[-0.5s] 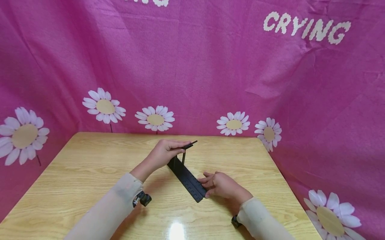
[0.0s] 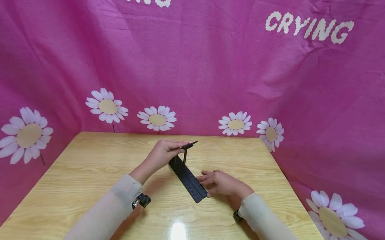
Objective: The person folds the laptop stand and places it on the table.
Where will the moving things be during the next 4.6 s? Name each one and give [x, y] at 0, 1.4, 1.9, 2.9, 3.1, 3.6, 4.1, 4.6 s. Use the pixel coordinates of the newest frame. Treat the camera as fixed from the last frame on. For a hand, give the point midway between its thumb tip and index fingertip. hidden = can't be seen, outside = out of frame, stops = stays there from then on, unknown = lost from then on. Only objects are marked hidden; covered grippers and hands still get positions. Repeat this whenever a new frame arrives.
left hand: [189, 146] [184, 144] [185, 143] [174, 144] [173, 149] [178, 159] [178, 161] [178, 163]
right hand: [205, 186] [194, 191] [191, 192] [191, 175] [191, 168] [190, 162] [188, 163] [187, 163]

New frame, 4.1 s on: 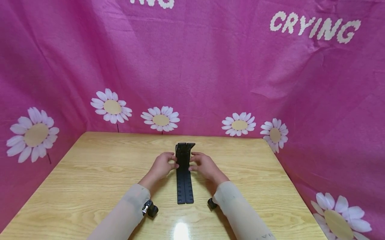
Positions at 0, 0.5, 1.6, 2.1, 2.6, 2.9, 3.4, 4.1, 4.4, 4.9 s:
left hand: [181, 162] [181, 163] [181, 161] [181, 160] [182, 158] [181, 155] [183, 151] [184, 153] [184, 155] [183, 160]
right hand: [191, 163] [190, 164] [191, 164] [190, 162] [191, 161] [191, 157] [190, 152] [192, 154] [192, 155] [192, 161]

